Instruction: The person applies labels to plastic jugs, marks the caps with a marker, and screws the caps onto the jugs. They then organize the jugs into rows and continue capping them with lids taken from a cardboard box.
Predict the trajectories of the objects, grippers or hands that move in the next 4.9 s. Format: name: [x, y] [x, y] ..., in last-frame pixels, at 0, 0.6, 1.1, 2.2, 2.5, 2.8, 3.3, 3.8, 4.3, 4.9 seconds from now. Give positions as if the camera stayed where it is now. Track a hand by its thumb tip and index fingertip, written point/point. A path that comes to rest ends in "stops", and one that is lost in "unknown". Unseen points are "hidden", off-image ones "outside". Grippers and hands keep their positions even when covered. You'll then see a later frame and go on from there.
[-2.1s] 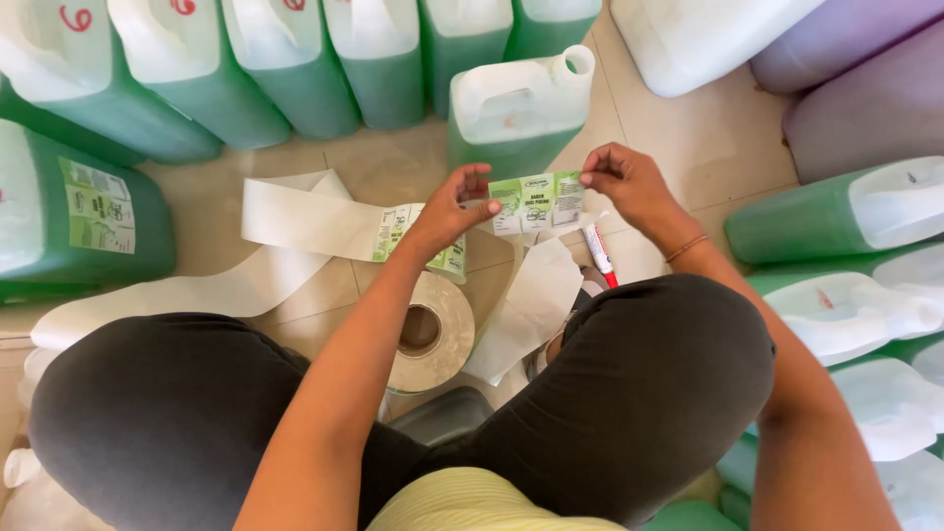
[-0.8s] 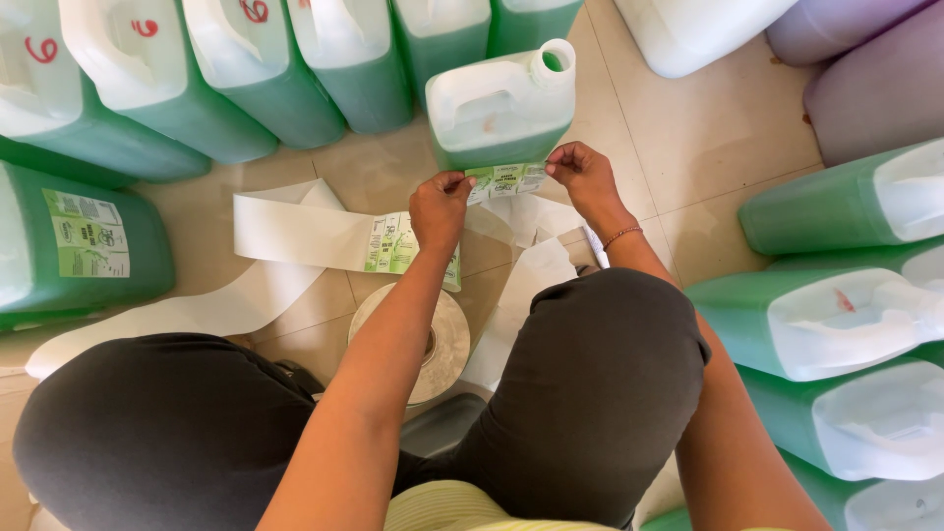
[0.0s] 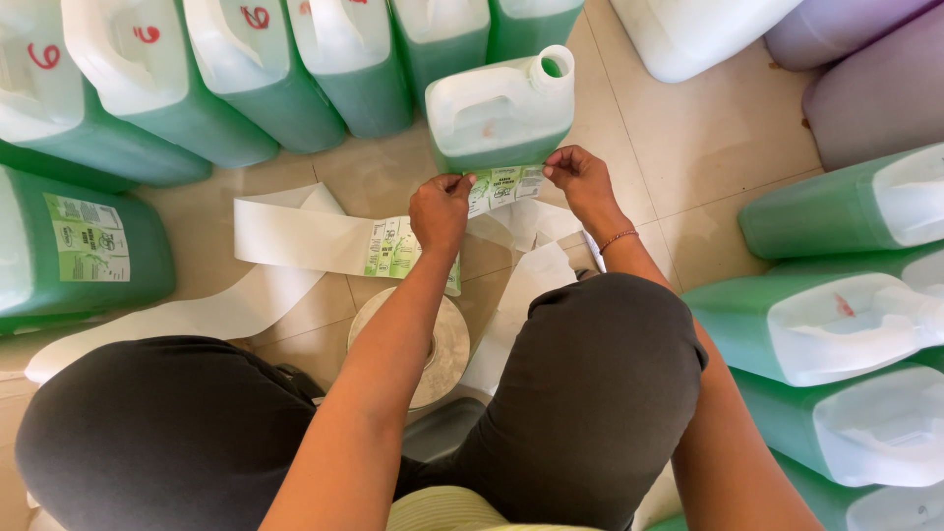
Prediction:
white and red marker: [593, 249] [593, 249] [593, 249] hidden hidden hidden [604, 240] [627, 141] [323, 29] outside
red marker cap: hidden hidden hidden hidden hidden hidden hidden [592, 190] [446, 129] [430, 143]
left hand: [472, 177]/[461, 181] [474, 177]/[457, 191] [468, 193]/[468, 189] [515, 190]/[529, 176] [508, 197]/[526, 178] [471, 195]/[484, 189] [411, 203]/[415, 189] [508, 202]/[507, 172] [492, 131]/[470, 140] [439, 125]/[443, 170]
right hand: [548, 170]/[550, 166] [548, 168]/[551, 164] [549, 164]/[551, 160] [558, 168]/[557, 160] [543, 170]/[537, 168] [538, 171]/[529, 166] [601, 258]/[620, 235] [630, 148]/[634, 144] [437, 49]/[465, 62] outside

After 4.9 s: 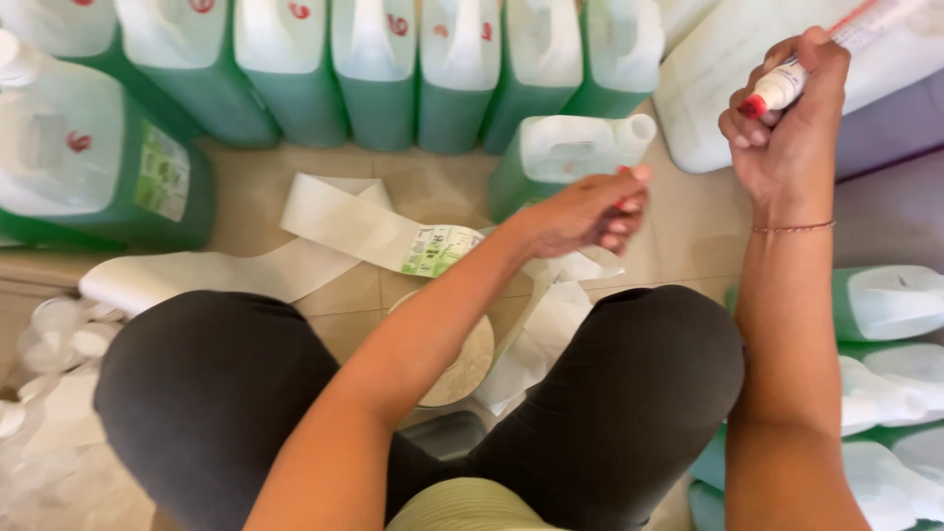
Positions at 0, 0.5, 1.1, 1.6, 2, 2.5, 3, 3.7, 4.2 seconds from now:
plastic jug of green liquid: [561, 162] [565, 183] [567, 174] [569, 176] [569, 176] [571, 177] [572, 177] [569, 174] [568, 162]
white and red marker: [819, 56] [648, 183] [642, 182] [627, 189] [634, 192] [628, 191] [642, 178] [643, 177] [678, 151]
red marker cap: [625, 177] [567, 130] [575, 130] [575, 131] [575, 130] [576, 130] [576, 131] [574, 130] [564, 145]
left hand: [640, 166]/[615, 201] [580, 152]/[559, 134] [590, 152]/[567, 132] [590, 153]/[568, 129] [591, 152]/[567, 129] [592, 152]/[569, 131] [591, 153]/[568, 132] [590, 151]/[569, 129] [574, 162]/[565, 133]
right hand: [792, 47]/[764, 92] [601, 175]/[604, 166] [602, 172]/[600, 165] [584, 182]/[585, 170] [592, 187]/[595, 179] [588, 188]/[589, 181] [601, 170]/[595, 174] [601, 173]/[597, 181] [641, 138]/[617, 145]

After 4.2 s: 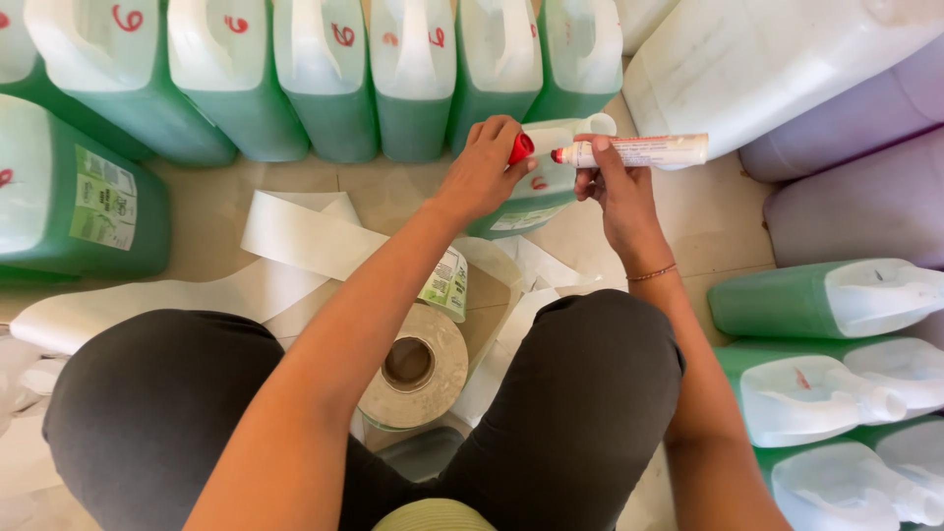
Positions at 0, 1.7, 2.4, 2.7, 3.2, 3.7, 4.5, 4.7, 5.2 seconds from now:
white and red marker: [634, 152] [221, 146] [6, 345] [99, 322] [139, 306] [116, 318] outside [9, 344] hidden
red marker cap: [521, 148] [249, 244] [197, 317] [183, 337] [220, 322] [201, 332] [74, 368] [125, 375] hidden
white screw cap: hidden hidden hidden hidden [77, 381] [113, 367] outside outside outside
left hand: [532, 165]/[521, 135] outside [72, 383]/[55, 380] [112, 348]/[94, 346] [73, 375]/[84, 374] [84, 368]/[96, 344] outside outside outside
right hand: [597, 140]/[574, 146] [199, 199]/[238, 201] [27, 370]/[47, 340] [104, 347]/[122, 323] [149, 326]/[158, 300] [122, 341]/[138, 318] outside [5, 358]/outside [6, 374]/outside

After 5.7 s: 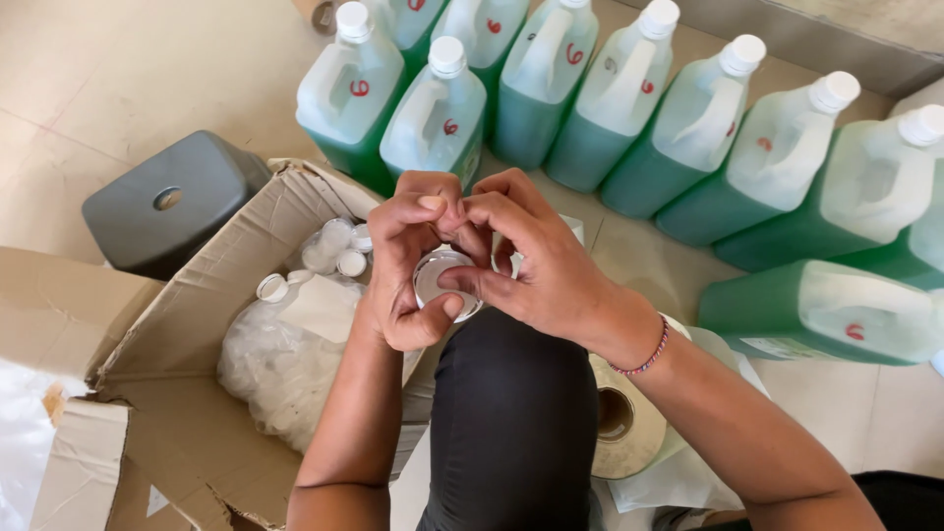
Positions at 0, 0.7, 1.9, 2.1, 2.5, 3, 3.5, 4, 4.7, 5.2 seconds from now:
plastic jug of green liquid: [823, 313] [823, 313] [783, 288] [786, 285] [776, 285] stops
white screw cap: [447, 285] [671, 91] [780, 246] hidden hidden hidden hidden hidden hidden hidden
translucent inner plug: [443, 277] hidden [919, 255] [903, 263] [901, 267] [898, 272] [896, 273] [881, 271] hidden hidden
left hand: [461, 298]/[432, 201] [755, 44]/[691, 92] [786, 259]/[800, 240] [789, 265]/[808, 243] [786, 273]/[787, 175] [687, 169]/[667, 89] [656, 158]/[652, 82] [849, 284]/[865, 266] [915, 295]/[912, 287] [933, 299]/[932, 284]
right hand: [454, 277]/[453, 224] [730, 80]/[682, 87] [913, 255]/[929, 251] [895, 273]/[911, 264] [887, 269]/[906, 268] [875, 281]/[898, 263] [873, 284]/[898, 265] [893, 277]/[890, 262] [926, 297]/[919, 293] outside/[937, 297]

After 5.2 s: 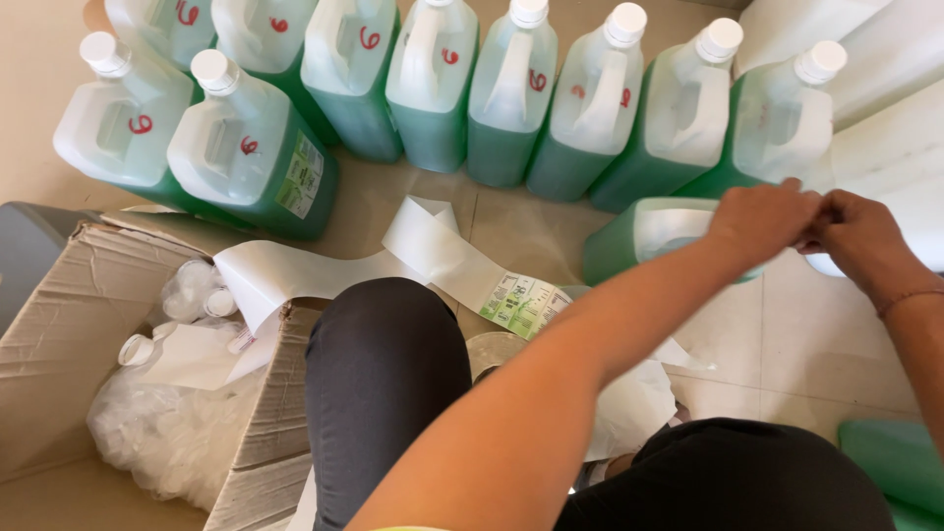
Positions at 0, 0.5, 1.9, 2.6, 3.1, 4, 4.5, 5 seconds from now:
white screw cap: hidden [746, 188] [755, 207] [752, 205] [757, 203] [751, 205] [748, 202] [743, 202]
left hand: [796, 228]/[794, 212] [736, 147]/[751, 171] [501, 124]/[506, 80] [306, 132]/[256, 60] [303, 137]/[252, 66] [385, 122]/[412, 47] [393, 116]/[408, 41] [546, 119]/[598, 69]
right hand: [806, 218]/[802, 222] [734, 201]/[743, 162] [741, 230]/[753, 190] [737, 217]/[755, 185] [738, 218]/[755, 186] [736, 219]/[749, 188] stops

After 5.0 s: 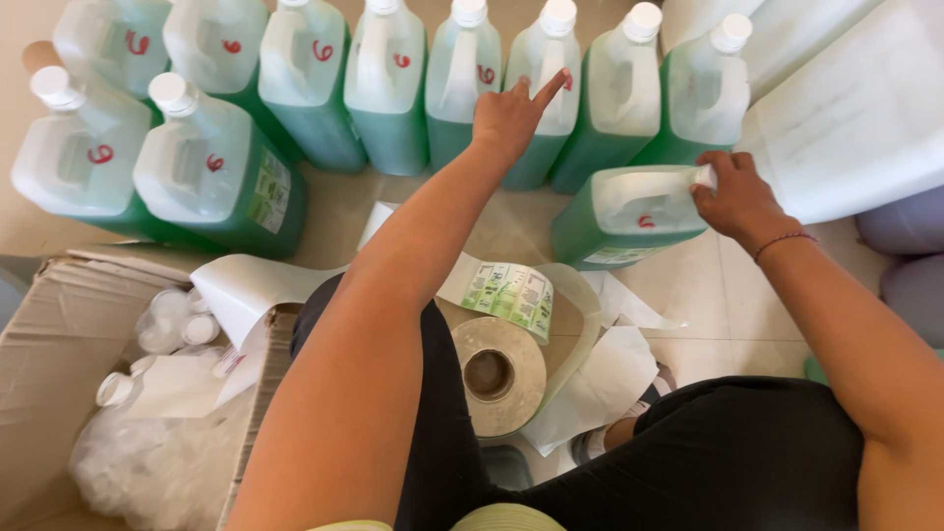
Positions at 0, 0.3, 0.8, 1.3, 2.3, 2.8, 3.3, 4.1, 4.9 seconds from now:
plastic jug of green liquid: [631, 215] [631, 215] [638, 219] [640, 221] [640, 214] [640, 213] [638, 214] [660, 221] [664, 221]
left hand: [513, 114]/[557, 63] [520, 130]/[559, 69] [627, 199]/[654, 164] [611, 208]/[653, 165] [609, 197]/[655, 163] [608, 197]/[652, 163] [608, 196]/[646, 164] [638, 237]/[637, 209] [645, 239]/[641, 214]
right hand: [696, 190]/[703, 160] [693, 191]/[698, 162] [704, 185]/[714, 152] [696, 177]/[722, 164] [695, 176]/[722, 158] [692, 171]/[727, 169] [689, 165]/[730, 161] [691, 163]/[722, 165] [703, 165]/[735, 169]

